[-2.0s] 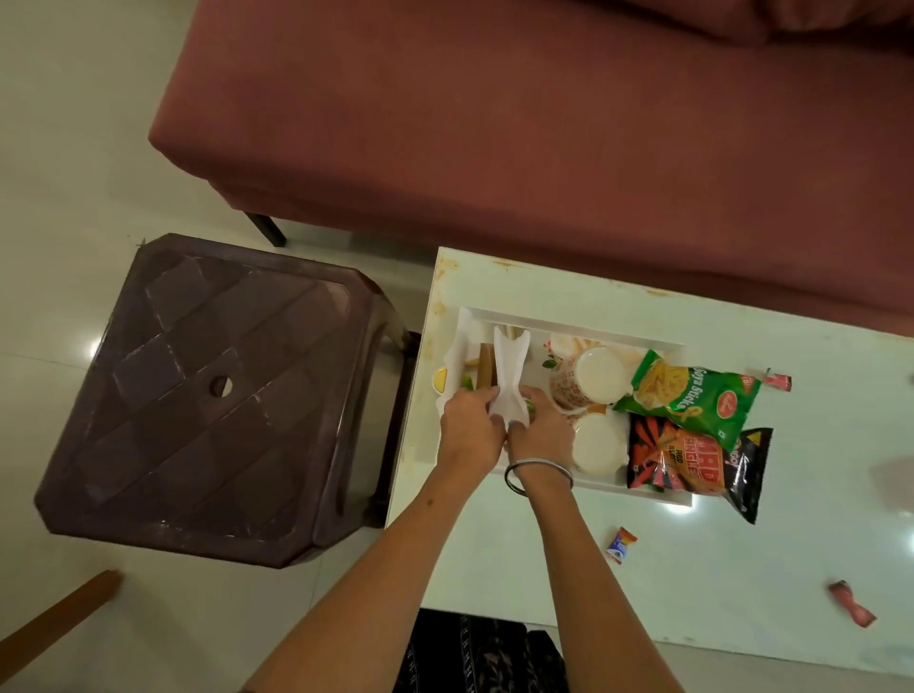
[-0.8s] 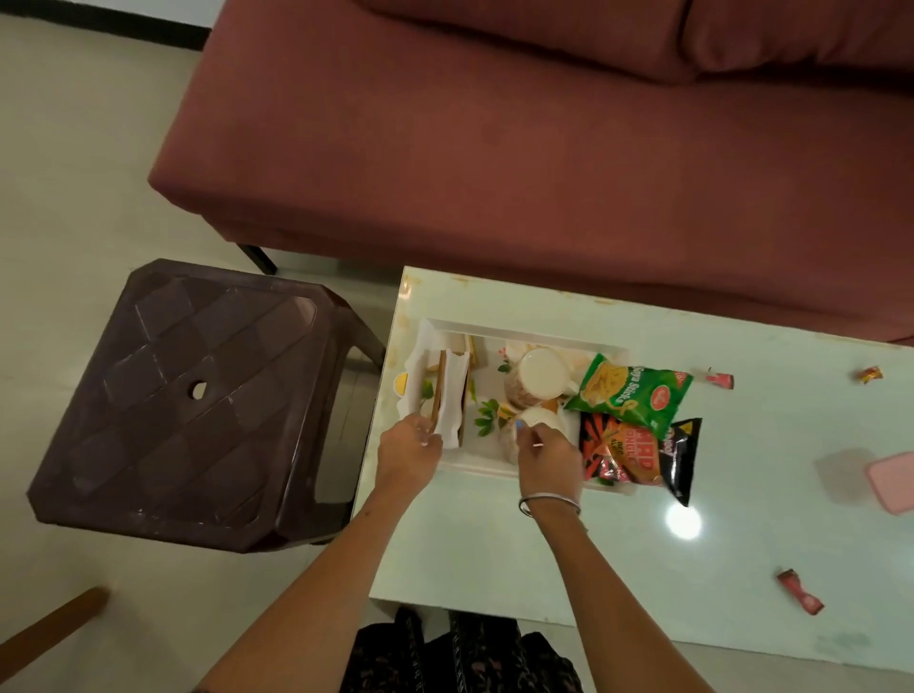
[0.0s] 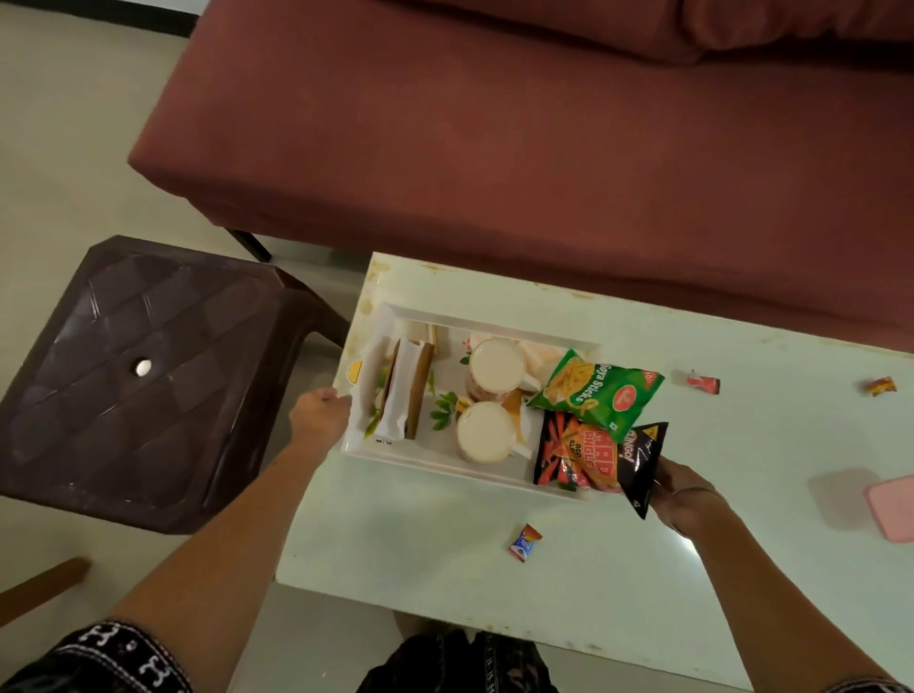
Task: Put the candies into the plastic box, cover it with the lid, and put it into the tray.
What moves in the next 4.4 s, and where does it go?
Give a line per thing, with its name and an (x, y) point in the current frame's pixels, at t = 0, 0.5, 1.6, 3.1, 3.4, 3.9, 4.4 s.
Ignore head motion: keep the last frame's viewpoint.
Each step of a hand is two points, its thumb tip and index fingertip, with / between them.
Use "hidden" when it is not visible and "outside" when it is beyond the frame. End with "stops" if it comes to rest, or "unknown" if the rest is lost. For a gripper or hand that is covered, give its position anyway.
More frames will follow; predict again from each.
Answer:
wooden tissue holder with white tissues: (403, 387) (403, 390) (478, 417) (566, 449) stops
white serving tray with mugs and snacks: (476, 402) (478, 405) (565, 435) (630, 459) stops
left hand: (346, 396)/(334, 390) (359, 381)/(347, 375) (431, 420)/(424, 409) (518, 444)/(493, 428) (542, 431)/(513, 408) (822, 593)/(836, 578) outside
right hand: (646, 459)/(637, 458) (630, 435)/(611, 442) (772, 480)/(743, 482) (808, 504)/(781, 500) (875, 527)/(855, 521) outside (890, 499)/outside

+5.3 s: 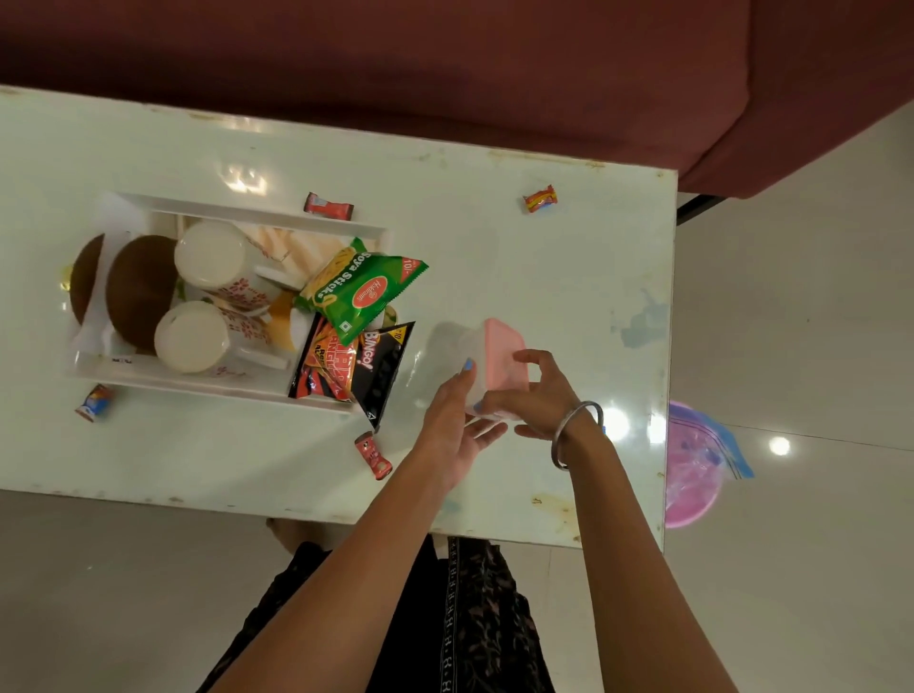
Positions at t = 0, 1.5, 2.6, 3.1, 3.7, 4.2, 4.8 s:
pink lid: (504, 360) (610, 332) stops
clear plastic box: (468, 366) (478, 377) (487, 365) stops
red twisted-wrapper candy: (374, 456) (374, 456) (342, 452) (309, 442) (309, 475) (361, 478) (504, 397)
light blue wrapped candy: (595, 435) (595, 435) (434, 474) (313, 447) (316, 479) (366, 485) (500, 378)
blue and orange wrapped candy: (96, 403) (96, 403) (96, 403) (96, 403) hidden hidden (469, 370)
left hand: (477, 364)/(487, 377) (449, 401)/(477, 415) (340, 457)/(346, 452) (310, 463)/(310, 446) (111, 414)/(91, 391) (304, 485)/(305, 489) (474, 365)/(469, 356)
right hand: (479, 400)/(511, 359) (512, 379)/(514, 374) (425, 477)/(420, 465) (300, 447)/(298, 450) (311, 478)/(299, 479) (360, 481)/(354, 486) (508, 384)/(511, 366)

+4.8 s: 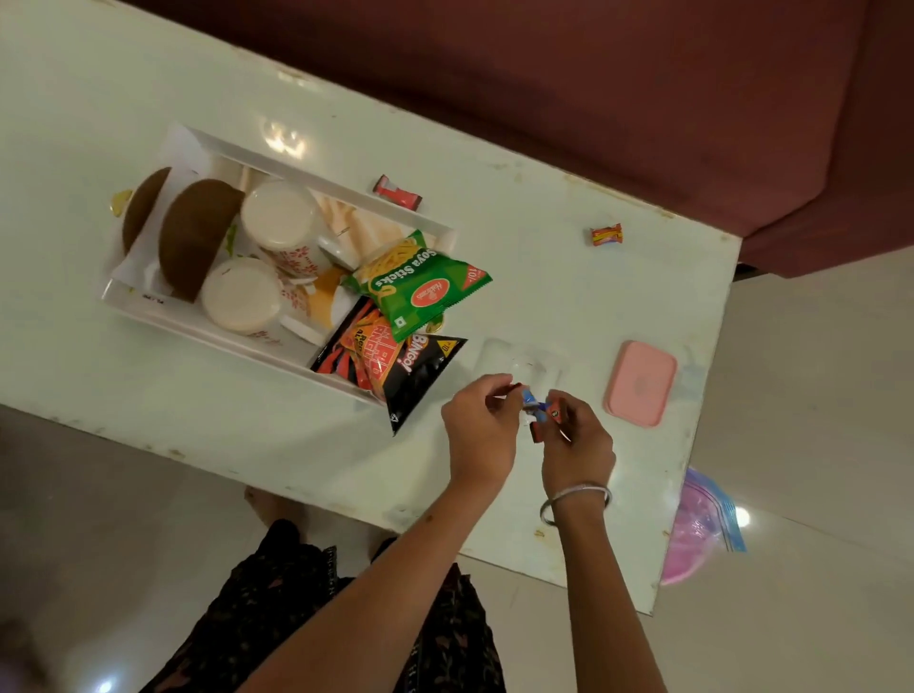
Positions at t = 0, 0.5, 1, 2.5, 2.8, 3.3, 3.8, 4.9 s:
pink lid: (641, 383) (641, 383) (641, 383) (641, 383) (641, 383) (641, 383) (630, 380) (533, 389)
clear plastic box: (520, 376) (520, 376) (520, 376) (520, 376) (520, 376) (520, 376) (516, 390) (511, 394)
red twisted-wrapper candy: (543, 426) (536, 392) (536, 392) (536, 392) (536, 392) (536, 392) (536, 392) hidden
light blue wrapped candy: (533, 403) (537, 373) (537, 373) (537, 373) (537, 373) (537, 373) (537, 373) hidden
golden orange wrapped candy: (606, 234) (606, 234) (578, 257) (513, 399) (513, 399) (513, 399) (513, 399) hidden
red wrapped candy with dark ends: (397, 193) (397, 193) (397, 193) (410, 181) (519, 233) (522, 325) (525, 410) hidden
left hand: (520, 387)/(514, 376) (515, 400)/(522, 387) (520, 391)/(539, 381) (399, 181)/(396, 171) (522, 236)/(521, 239) (520, 373)/(516, 370) (485, 400)/(493, 370) (511, 427)/(517, 347)
right hand: (545, 412)/(551, 395) (567, 300)/(601, 267) (583, 269)/(579, 260) (538, 372)/(541, 355) (573, 368)/(571, 353) (610, 382)/(622, 374) (594, 390)/(680, 381) (517, 434)/(580, 354)

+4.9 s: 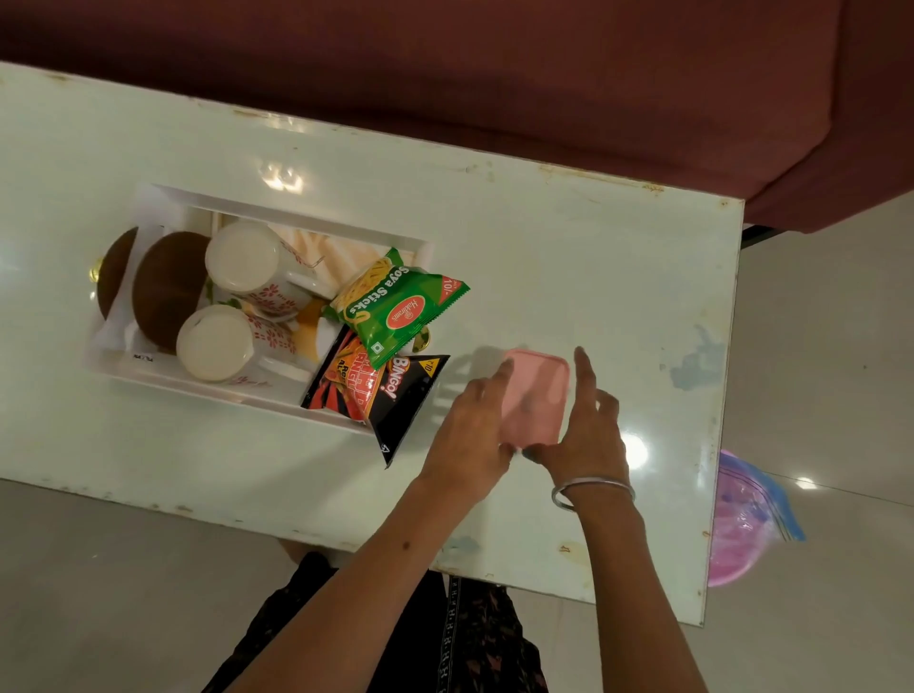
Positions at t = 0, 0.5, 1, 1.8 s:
pink lid: (534, 397) (537, 396) (538, 398) (462, 364)
clear plastic box: (514, 404) (521, 405) (525, 405) (461, 372)
left hand: (514, 441)/(508, 355) (513, 450)/(516, 340) (521, 440)/(517, 339) (401, 512)/(411, 462)
right hand: (521, 449)/(578, 353) (535, 458)/(565, 351) (530, 458)/(562, 352) (504, 374)/(510, 367)

